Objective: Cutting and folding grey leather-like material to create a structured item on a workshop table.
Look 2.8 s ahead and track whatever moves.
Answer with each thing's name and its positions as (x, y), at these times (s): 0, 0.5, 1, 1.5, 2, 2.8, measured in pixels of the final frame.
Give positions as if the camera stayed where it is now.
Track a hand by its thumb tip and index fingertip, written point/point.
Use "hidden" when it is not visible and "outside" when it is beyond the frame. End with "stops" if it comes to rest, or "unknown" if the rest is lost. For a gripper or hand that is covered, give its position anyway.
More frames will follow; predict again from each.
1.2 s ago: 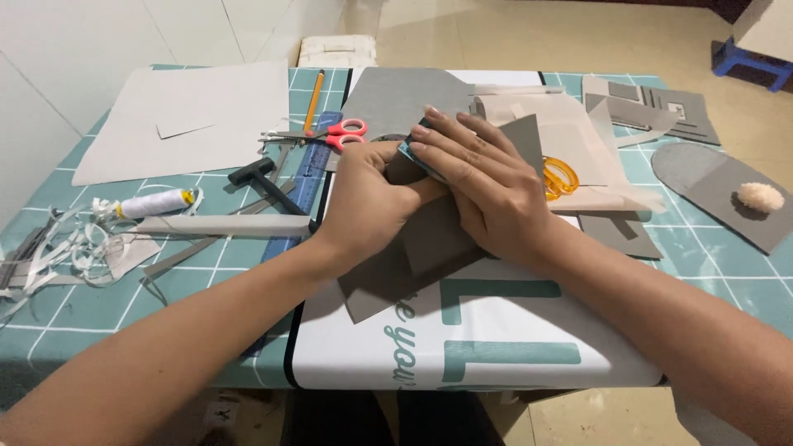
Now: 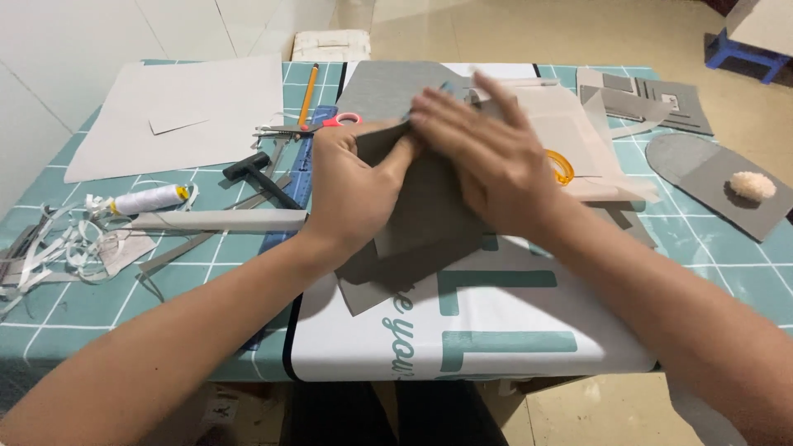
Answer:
grey leather-like piece: (434, 188) (438, 181) (439, 176) (439, 178) (435, 180) (437, 167)
small blue sandpaper piece: (431, 102) (442, 100) (444, 95) (445, 90) (434, 98) hidden
left hand: (420, 128)/(388, 172) (430, 132)/(434, 113) (423, 124)/(424, 109) (427, 126)/(433, 111) (425, 129)/(430, 114) (420, 116)/(422, 101)
right hand: (456, 142)/(414, 119) (483, 116)/(446, 99) (482, 115)/(456, 89) (480, 116)/(448, 94) (469, 131)/(437, 104) (510, 91)/(482, 72)

